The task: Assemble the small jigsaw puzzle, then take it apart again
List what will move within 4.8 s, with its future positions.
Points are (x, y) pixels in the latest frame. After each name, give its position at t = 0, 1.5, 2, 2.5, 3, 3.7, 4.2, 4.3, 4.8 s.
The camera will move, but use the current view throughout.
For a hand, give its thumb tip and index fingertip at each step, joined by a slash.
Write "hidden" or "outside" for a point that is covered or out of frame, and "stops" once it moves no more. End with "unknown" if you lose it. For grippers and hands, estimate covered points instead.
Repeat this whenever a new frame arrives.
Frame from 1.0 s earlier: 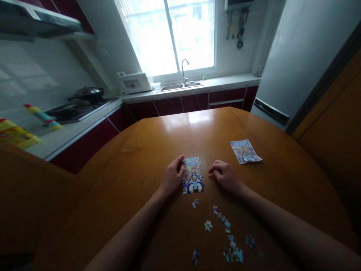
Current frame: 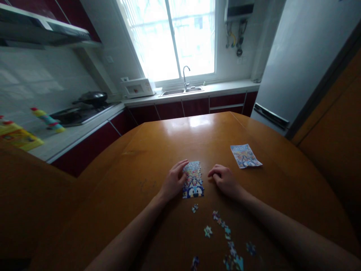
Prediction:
partly assembled jigsaw puzzle: (193, 180) (193, 180) (193, 181) (196, 188) (197, 194) stops
blue and white puzzle piece: (195, 209) (195, 209) (195, 209) (195, 209) (194, 229) (200, 242) stops
turquoise puzzle piece: (239, 262) (239, 262) (239, 262) (239, 262) (239, 262) (239, 262) (239, 262) (240, 263) (223, 183)
left hand: (185, 172)/(190, 163) (191, 177)/(191, 161) (194, 185)/(195, 165) (197, 193)/(199, 172) (197, 200)/(200, 177) (191, 184)/(195, 173) (192, 184)/(195, 174) (192, 184)/(195, 175) (192, 179)/(198, 174)
right hand: (215, 175)/(209, 179) (214, 174)/(209, 178) (215, 173)/(209, 176) (211, 177)/(205, 178) (196, 245)/(197, 237) (240, 221)/(235, 227) (248, 267)/outside (247, 264)/outside (223, 180)/(222, 182)

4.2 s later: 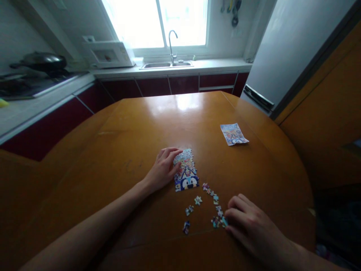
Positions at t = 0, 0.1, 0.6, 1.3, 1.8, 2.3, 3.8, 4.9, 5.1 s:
turquoise puzzle piece: (224, 222) (224, 221) (212, 157) (192, 145) (191, 147) stops
left hand: (180, 162)/(183, 152) (180, 162)/(183, 153) (181, 157)/(187, 152) (192, 149)/(192, 147) (191, 150)/(190, 149) (187, 153)/(190, 152) (187, 153)/(192, 152) (190, 149)/(192, 152) (186, 144)/(188, 146)
right hand: (230, 224)/(229, 227) (230, 221)/(229, 227) (213, 155)/(211, 157) (193, 147)/(192, 142) (194, 149)/(193, 151) (194, 149)/(193, 152) (198, 149)/(195, 153) (199, 147)/(194, 151) (202, 136)/(197, 138)

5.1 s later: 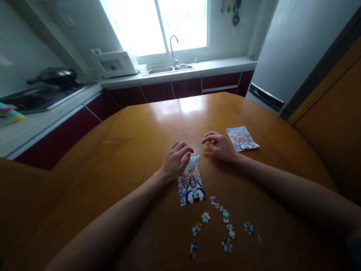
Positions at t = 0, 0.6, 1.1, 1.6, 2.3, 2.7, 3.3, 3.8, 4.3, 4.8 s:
light blue puzzle piece: (226, 216) (226, 216) (225, 218) (203, 154) (198, 158) stops
left hand: (191, 153)/(194, 154) (189, 151)/(193, 154) (189, 150)/(192, 154) (193, 155)/(194, 154) (197, 161)/(197, 156) (194, 158)/(196, 152) (189, 159)/(194, 165) (191, 160)/(195, 165) (191, 157)/(195, 161) (192, 161)/(198, 164)
right hand: (208, 143)/(202, 145) (231, 219)/(234, 218) (233, 218)/(231, 223) (204, 156)/(206, 155) (201, 160)/(200, 158) (202, 159)/(201, 160) (202, 160)/(201, 164) (202, 160)/(201, 165) (202, 161)/(201, 164) (204, 158)/(202, 162)

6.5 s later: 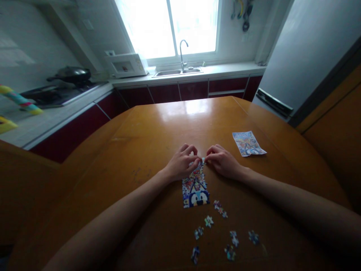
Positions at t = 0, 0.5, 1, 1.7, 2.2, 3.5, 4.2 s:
left hand: (200, 162)/(202, 163) (195, 163)/(201, 164) (194, 160)/(198, 163) (194, 160)/(200, 164) (193, 159)/(201, 164) (194, 161)/(203, 162) (193, 157)/(201, 157)
right hand: (210, 160)/(205, 164) (210, 160)/(205, 164) (210, 158)/(205, 162) (210, 160)/(206, 163) (210, 160)/(206, 163) (211, 173)/(205, 177) (210, 223)/(211, 226)

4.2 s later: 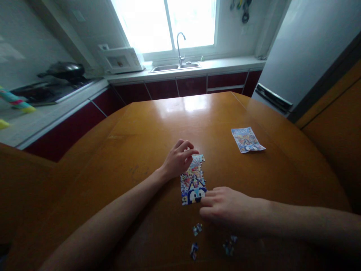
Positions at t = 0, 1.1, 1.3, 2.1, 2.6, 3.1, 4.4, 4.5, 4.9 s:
left hand: (191, 154)/(199, 154) (201, 161)/(201, 156) (200, 160)/(200, 156) (194, 155)/(198, 158) (195, 160)/(198, 168) (195, 160)/(199, 168) (195, 159)/(198, 164) (196, 160)/(198, 165) (197, 162)/(199, 166)
right hand: (208, 220)/(210, 223) (204, 158)/(205, 158) (205, 160)/(204, 158) (207, 158)/(205, 160) (206, 164)/(205, 168) (206, 164)/(205, 169) (209, 160)/(207, 164) (209, 160)/(207, 164) (209, 161)/(206, 167)

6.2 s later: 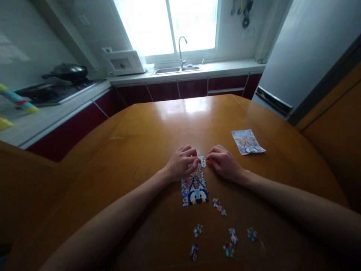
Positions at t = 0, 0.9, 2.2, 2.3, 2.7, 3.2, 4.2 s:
right hand: (210, 160)/(207, 163) (209, 165)/(205, 170) stops

